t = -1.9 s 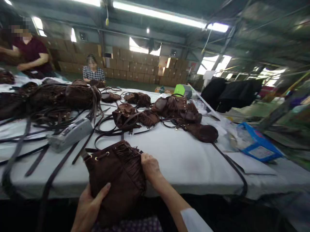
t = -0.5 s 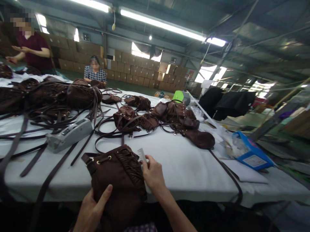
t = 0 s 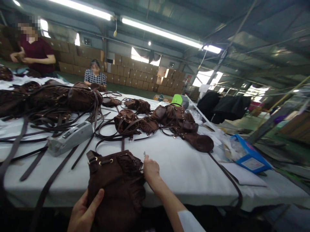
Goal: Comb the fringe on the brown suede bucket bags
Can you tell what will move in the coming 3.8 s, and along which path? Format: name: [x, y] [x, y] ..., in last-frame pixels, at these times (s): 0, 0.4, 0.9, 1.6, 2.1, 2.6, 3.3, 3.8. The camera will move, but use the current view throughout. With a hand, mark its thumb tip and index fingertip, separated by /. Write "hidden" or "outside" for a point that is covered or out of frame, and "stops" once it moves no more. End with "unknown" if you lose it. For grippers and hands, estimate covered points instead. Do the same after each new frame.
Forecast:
brown suede fringed bucket bag: [116, 187] [113, 180] [115, 179] [117, 182] [125, 179] [122, 180] [125, 180] [130, 189]
small pale comb: [145, 158] [142, 148] [141, 152] [128, 172] [149, 155] [163, 156] [165, 172] [168, 189]
left hand: [103, 188]/[102, 181] [96, 184]/[88, 177] [142, 164]/[141, 170] [143, 154]/[140, 159] [138, 161]/[137, 150] [142, 171]/[140, 177] [125, 155]/[118, 155] [134, 155]/[129, 154]
right hand: [148, 163]/[146, 158] [145, 155]/[143, 146] [144, 161]/[141, 150] [134, 178]/[129, 170] [151, 163]/[149, 155] [162, 162]/[161, 155] [142, 164]/[141, 163] [163, 177]/[161, 183]

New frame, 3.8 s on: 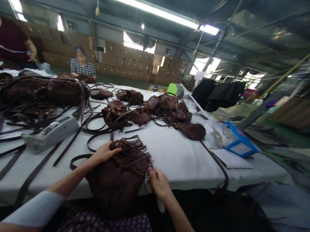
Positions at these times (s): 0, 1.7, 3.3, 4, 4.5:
brown suede fringed bucket bag: [118, 179] [103, 190] [117, 164] [117, 164] [118, 161]
small pale comb: [155, 177] [111, 150] [124, 188] [100, 182] [104, 180]
left hand: [122, 147]/[117, 145] [81, 226]/outside [103, 160]/[107, 163] [105, 166]/[106, 169] [107, 155]/[105, 163]
right hand: [151, 166]/[150, 171] [111, 153]/[113, 153] [127, 191]/[124, 185] [110, 187]/[100, 178] [119, 184]/[107, 178]

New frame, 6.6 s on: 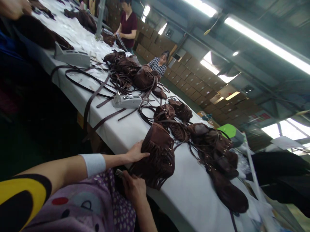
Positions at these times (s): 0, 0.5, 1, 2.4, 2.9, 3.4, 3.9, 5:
brown suede fringed bucket bag: [157, 153] [160, 158] hidden [158, 158] [161, 150] stops
small pale comb: [121, 175] [138, 171] [156, 168] [122, 173] [155, 182] [160, 169] [162, 167] [116, 189]
left hand: [149, 155]/[148, 143] [150, 145]/[153, 144] unknown
right hand: [125, 178]/[123, 172] [99, 200]/[98, 194] [160, 176]/[158, 168] [126, 179]/[124, 172] [155, 187]/[155, 179] [164, 176]/[162, 169] [163, 172]/[163, 167] [121, 202]/[117, 191]

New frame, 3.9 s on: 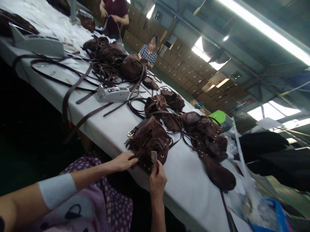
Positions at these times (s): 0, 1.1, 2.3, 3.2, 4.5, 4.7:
small pale comb: [155, 160] [107, 187] [139, 158] hidden [131, 174] [127, 177]
left hand: [138, 158]/[134, 165] [144, 146]/[152, 137] [150, 151]/[154, 144] [148, 146]/[153, 138] [157, 157]/[159, 144] [156, 157]/[158, 143]
right hand: [155, 165]/[155, 159] [113, 199]/[109, 189] [145, 165]/[139, 159] unknown

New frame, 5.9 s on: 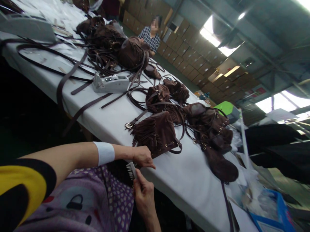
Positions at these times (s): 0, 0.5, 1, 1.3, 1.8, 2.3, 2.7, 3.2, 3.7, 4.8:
small pale comb: [132, 173] [118, 182] [161, 165] [155, 163] [130, 183] [94, 211] [157, 174] [151, 149] [126, 157] [164, 159]
left hand: [154, 168]/[146, 164] [154, 160]/[157, 155] [134, 186]/[131, 186] [130, 186]/[137, 188] [138, 164]/[144, 165] [154, 161]/[162, 150] [144, 143]/[141, 142] [139, 156]/[139, 155] [147, 152]/[153, 140] [135, 194]/[140, 193]
right hand: [136, 178]/[133, 167] [125, 197]/[119, 192] [162, 170]/[162, 164] [158, 169]/[158, 162] [139, 166]/[138, 158] [104, 206]/[102, 212] [157, 180]/[157, 172] [156, 157]/[154, 146] [132, 165]/[130, 158] [166, 167]/[166, 158]

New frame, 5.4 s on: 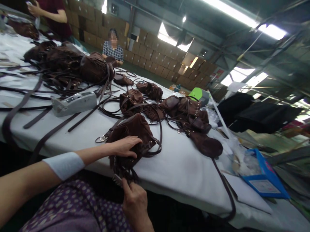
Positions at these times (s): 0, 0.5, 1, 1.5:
brown suede fringed bucket bag: [132, 139] [133, 139] [128, 145] [106, 164]
small pale comb: [119, 180] [125, 181] [129, 185] [160, 178]
left hand: [136, 155]/[143, 145] [132, 149]/[153, 143] [138, 148]/[140, 144] [127, 149]/[129, 136]
right hand: [128, 191]/[123, 177] [134, 189]/[129, 179] [138, 194]/[133, 184] [161, 179]/[157, 176]

